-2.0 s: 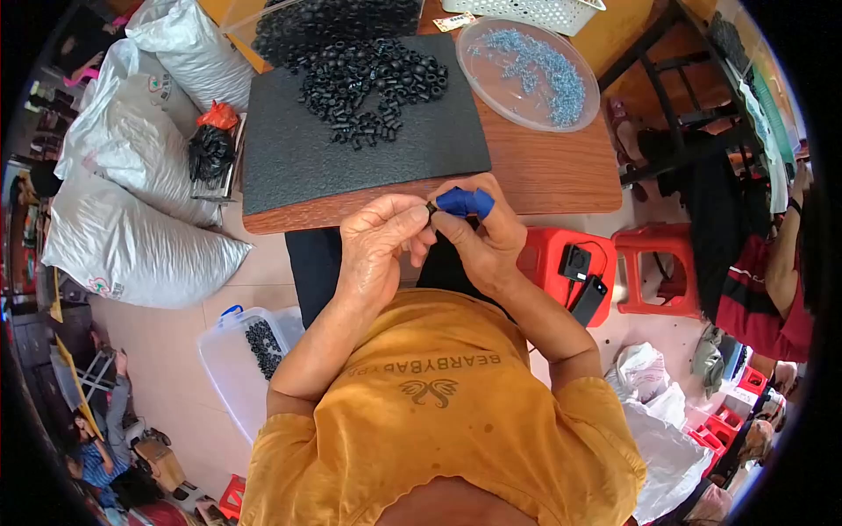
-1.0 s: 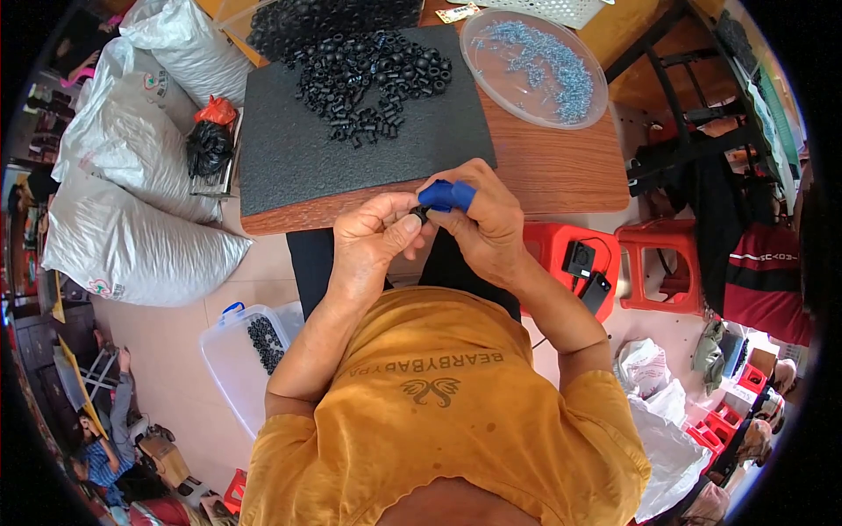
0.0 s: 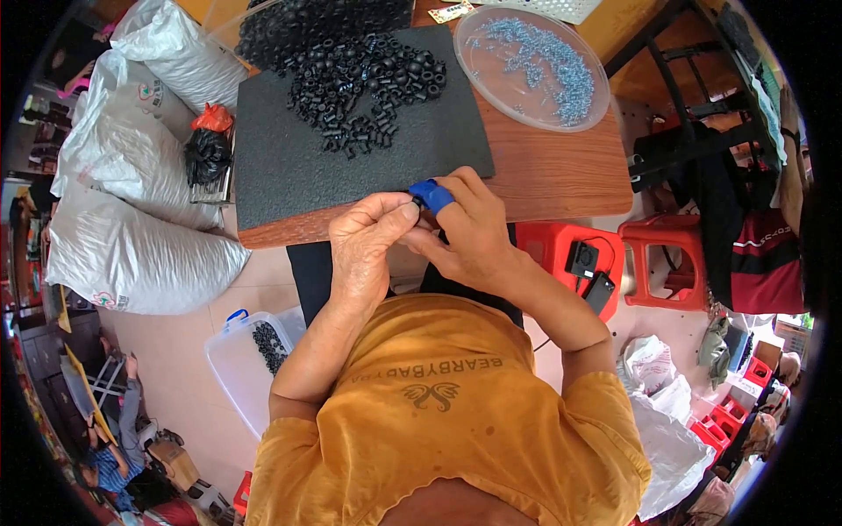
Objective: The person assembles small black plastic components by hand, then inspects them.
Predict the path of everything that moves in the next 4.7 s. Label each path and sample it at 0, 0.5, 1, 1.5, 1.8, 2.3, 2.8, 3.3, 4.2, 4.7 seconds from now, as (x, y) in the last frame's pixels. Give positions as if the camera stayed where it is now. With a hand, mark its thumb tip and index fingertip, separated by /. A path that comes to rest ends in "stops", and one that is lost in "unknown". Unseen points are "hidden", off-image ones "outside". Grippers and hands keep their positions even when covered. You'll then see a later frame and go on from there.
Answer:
left hand: (411, 206)/(417, 201) (404, 209)/(417, 210) (405, 209)/(417, 209) (418, 219)/(420, 214) (413, 219)/(417, 212) (412, 208)/(419, 208) (422, 222)/(421, 208) (424, 226)/(420, 206) stops
right hand: (411, 232)/(425, 206) (416, 227)/(440, 222) (423, 227)/(445, 221) (431, 233)/(446, 224) (423, 234)/(438, 223) (424, 206)/(429, 202) (427, 208)/(434, 200) (421, 208)/(434, 205) (422, 209)/(427, 197) (424, 205)/(427, 198)

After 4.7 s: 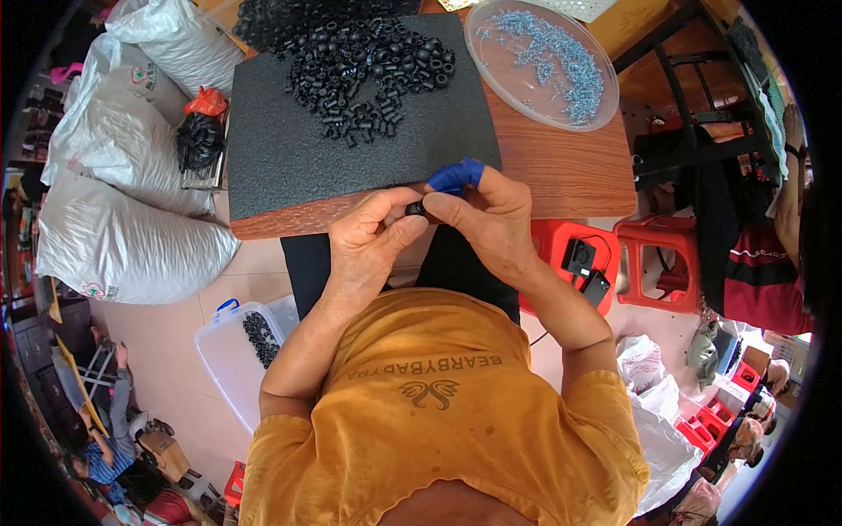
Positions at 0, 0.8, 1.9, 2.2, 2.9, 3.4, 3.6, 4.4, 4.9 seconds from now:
left hand: (429, 224)/(423, 196) (431, 225)/(425, 205) (418, 203)/(425, 201) (420, 205)/(424, 206) (411, 202)/(417, 204) (411, 203)/(420, 209) (408, 203)/(425, 219) (416, 197)/(433, 218) (342, 163)/(346, 152)
right hand: (429, 200)/(432, 192) (432, 213)/(437, 202) (436, 212)/(440, 198) (436, 217)/(439, 203) (412, 235)/(436, 222) (419, 230)/(438, 220) (423, 226)/(442, 218) (429, 233)/(446, 223) (504, 26)/(531, 39)

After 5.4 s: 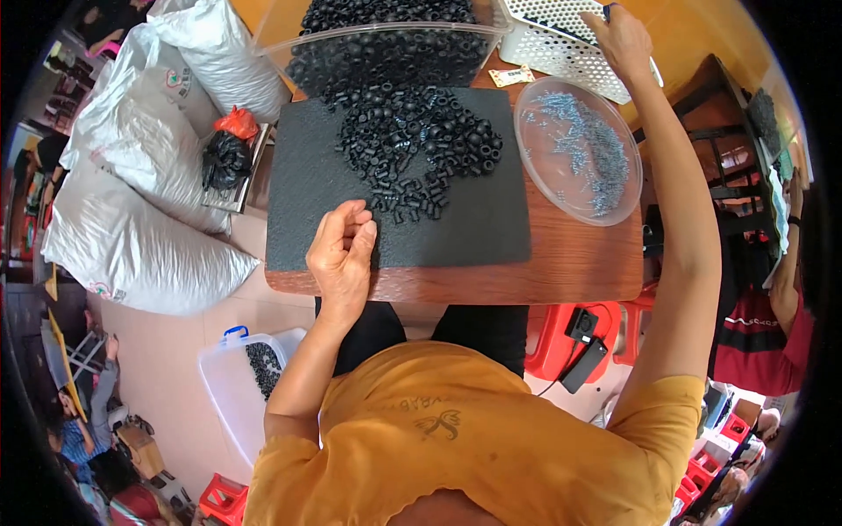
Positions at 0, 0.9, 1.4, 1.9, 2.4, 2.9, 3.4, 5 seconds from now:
left hand: (370, 224)/(360, 203) (378, 201)/(383, 192) (397, 192)/(391, 192) (398, 177)/(393, 175) (462, 210)/(457, 212) (464, 192)/(471, 174) (430, 205)/(433, 193) unknown
right hand: (583, 15)/(607, 23) (500, 195)/(514, 197) (499, 224)/(513, 227) (489, 234)/(502, 235) (492, 220)/(502, 212) (581, 198)/(588, 192) (509, 178)/(516, 174) (461, 244)/(449, 237)

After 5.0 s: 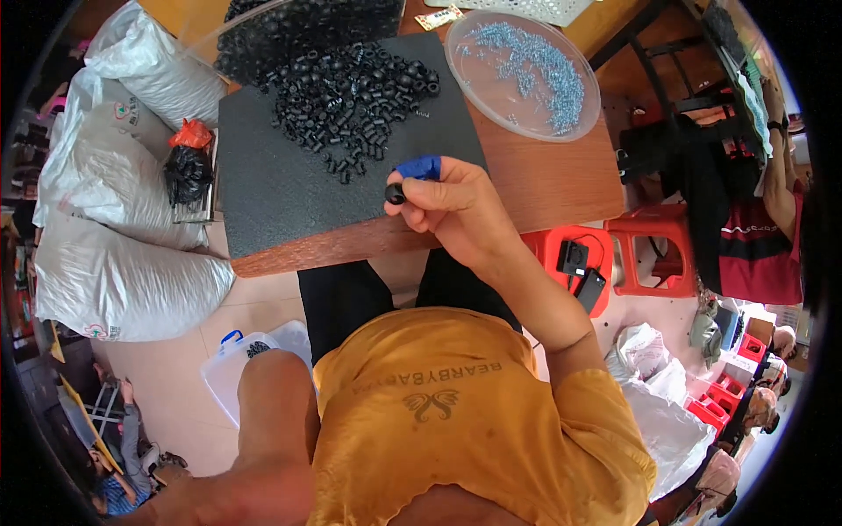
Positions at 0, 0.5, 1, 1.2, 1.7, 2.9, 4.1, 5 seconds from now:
round black plastic housing: (395, 193) (412, 202) (409, 204) (408, 215) (400, 229) (377, 199) (378, 221) (327, 214)
tiny metal spring: (422, 114) (422, 114) (422, 114) (422, 114) (422, 114) (403, 173) hidden hidden
right hand: (407, 183)/(395, 180) (423, 191)/(414, 188) (421, 189)/(410, 188) (421, 198)/(409, 196) (412, 214)/(410, 223) (414, 176)/(420, 159) (385, 212)/(401, 216) (358, 198)/(363, 186)

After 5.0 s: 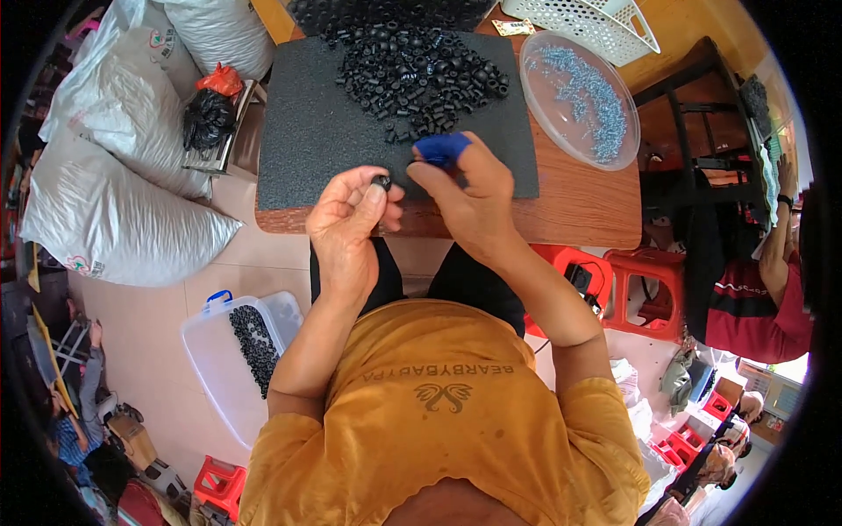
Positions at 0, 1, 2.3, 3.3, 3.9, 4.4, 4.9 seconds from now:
round black plastic housing: (382, 183) (437, 175) (458, 203) (467, 214) (479, 214) (471, 196) (467, 202)
left hand: (378, 185)/(381, 172) (439, 181)/(437, 164) (455, 205)/(461, 191) (466, 212)/(470, 201) (468, 209)/(470, 210) (460, 193)/(466, 195) (452, 191)/(467, 197)
right hand: (417, 174)/(426, 163) (448, 207)/(470, 204) (487, 208)/(494, 186) (493, 217)/(492, 199) (491, 222)/(493, 204) (456, 224)/(485, 213) (466, 216)/(494, 215)

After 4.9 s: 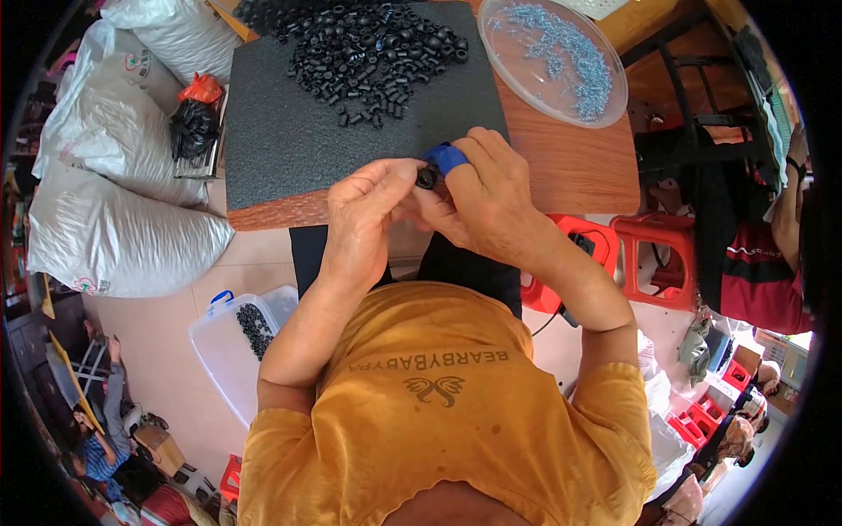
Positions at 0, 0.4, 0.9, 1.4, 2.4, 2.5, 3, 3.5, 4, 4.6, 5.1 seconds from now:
left hand: (404, 168)/(425, 172) (417, 181)/(437, 183) (407, 151)/(421, 148) (330, 168)/(332, 151) (372, 286)/(376, 278) (376, 288)/(379, 279) (383, 297)/(383, 287) (381, 278)/(384, 270) (373, 186)/(377, 169) (401, 154)/(403, 145) (390, 140)/(401, 130)
right hand: (428, 192)/(456, 189) (429, 202)/(453, 201) (463, 104)/(491, 108) outside (480, 129)/(482, 123) (479, 128)/(481, 121) (470, 129)/(487, 133) (483, 132)/(494, 133) (479, 131)/(496, 134) (429, 50)/(438, 41) (422, 124)/(423, 98)

